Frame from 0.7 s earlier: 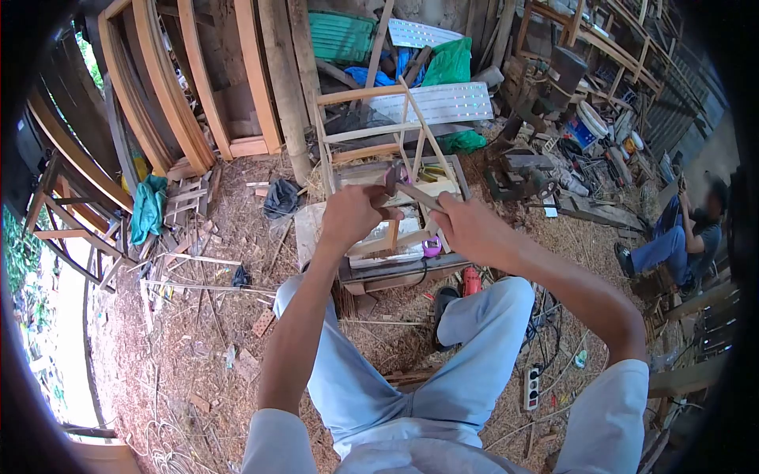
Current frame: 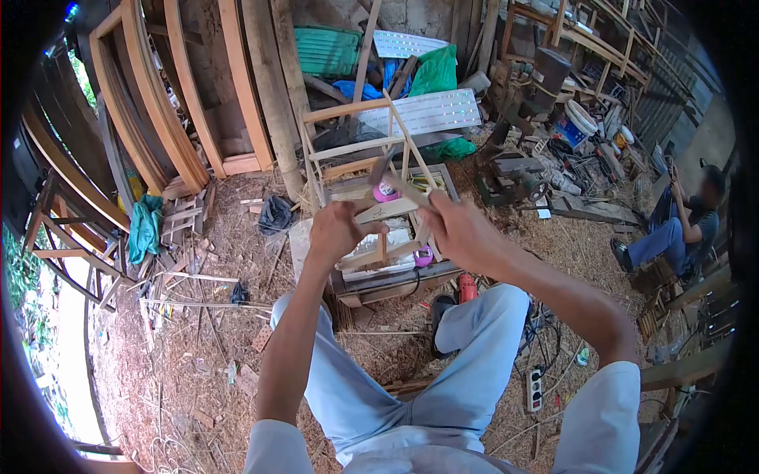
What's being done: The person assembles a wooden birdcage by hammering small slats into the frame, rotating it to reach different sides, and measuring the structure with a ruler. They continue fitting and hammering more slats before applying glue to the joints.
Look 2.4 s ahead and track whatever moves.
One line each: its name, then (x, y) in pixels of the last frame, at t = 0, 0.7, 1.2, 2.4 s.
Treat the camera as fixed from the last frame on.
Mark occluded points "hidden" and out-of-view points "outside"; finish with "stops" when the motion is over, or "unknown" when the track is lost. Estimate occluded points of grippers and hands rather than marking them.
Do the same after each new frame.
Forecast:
hammer with wooden handle: (406, 188) (408, 183) (402, 211) (415, 172)

